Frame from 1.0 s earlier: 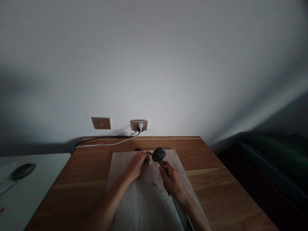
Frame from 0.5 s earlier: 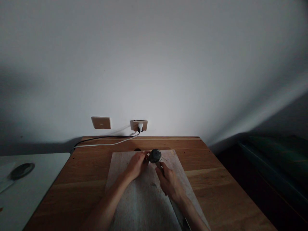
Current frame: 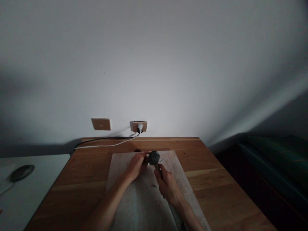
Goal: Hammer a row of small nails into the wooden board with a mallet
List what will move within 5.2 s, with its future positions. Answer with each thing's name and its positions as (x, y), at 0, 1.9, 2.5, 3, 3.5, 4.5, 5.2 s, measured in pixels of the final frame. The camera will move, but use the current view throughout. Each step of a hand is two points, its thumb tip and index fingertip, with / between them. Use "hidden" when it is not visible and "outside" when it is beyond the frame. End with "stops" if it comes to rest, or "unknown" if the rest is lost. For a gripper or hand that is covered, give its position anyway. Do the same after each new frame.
black rubber mallet: (155, 164) (169, 178) (168, 178) (169, 178) (169, 178) (150, 164) (150, 164)
left hand: (145, 163)/(152, 155) (140, 163)/(143, 164) (138, 162)/(143, 163) (139, 163)/(143, 164) (142, 163)/(146, 165) (139, 165)/(147, 156) (139, 164)/(147, 156)
right hand: (156, 169)/(152, 170) (170, 185)/(166, 181) (170, 185)/(165, 181) (170, 184)/(165, 181) (169, 185)/(164, 181) (150, 169)/(147, 169) (150, 169)/(147, 170)

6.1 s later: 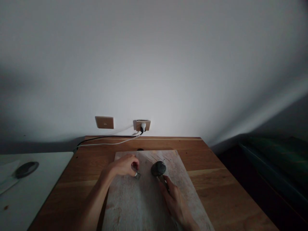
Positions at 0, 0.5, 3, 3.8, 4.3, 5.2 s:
black rubber mallet: (160, 175) (160, 175) (160, 175) (161, 175) (158, 171) (148, 163)
small metal nail: (137, 173) (139, 161) stops
left hand: (134, 174)/(137, 172) (136, 162)/(140, 162) (138, 161)/(142, 163) (139, 162)/(144, 161) (138, 163)/(144, 158) (138, 163)/(146, 153)
right hand: (160, 182)/(159, 178) (161, 183)/(160, 178) (161, 181)/(159, 177) (161, 180)/(159, 178) (157, 176)/(155, 175) (149, 169)/(146, 169)

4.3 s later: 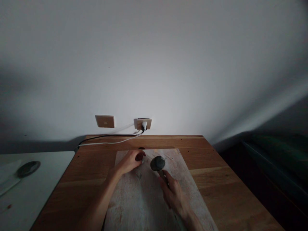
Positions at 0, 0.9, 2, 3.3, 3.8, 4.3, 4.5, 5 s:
black rubber mallet: (160, 169) (150, 162) (150, 163) (161, 177) stops
small metal nail: hidden hidden hidden (137, 173) (135, 160) (136, 160) (137, 158) (137, 156)
left hand: (139, 161)/(145, 157) (139, 162)/(147, 152) (138, 162)/(147, 153) (134, 173)/(137, 172) (132, 162)/(135, 162) (134, 160)/(139, 161) (135, 158)/(141, 157) (135, 157)/(141, 156)
right hand: (159, 176)/(157, 174) (150, 168)/(147, 168) (150, 169)/(147, 170) (161, 185)/(158, 180) stops

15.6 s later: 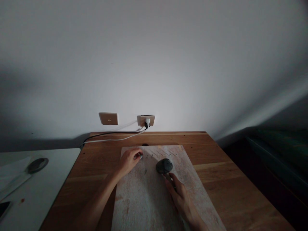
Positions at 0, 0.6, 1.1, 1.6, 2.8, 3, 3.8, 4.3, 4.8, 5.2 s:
black rubber mallet: (166, 173) (166, 172) (166, 172) (156, 159) (154, 161) (162, 169) (163, 170) (163, 170) (160, 167) (144, 159)
small metal nail: (146, 171) (146, 171) (146, 171) hidden hidden (146, 170) (135, 156) (135, 158) stops
left hand: (139, 156)/(142, 156) (138, 157)/(142, 157) (139, 157)/(143, 158) (138, 159)/(145, 151) (137, 159)/(143, 152) (142, 168)/(146, 166) (134, 156)/(136, 155) (133, 158)/(137, 157) (133, 159)/(137, 157) (132, 160)/(138, 152)
right hand: (166, 179)/(164, 175) (167, 180)/(166, 174) (165, 177)/(162, 176) (155, 164)/(153, 163) (153, 167)/(151, 168) (160, 175)/(158, 174) unknown

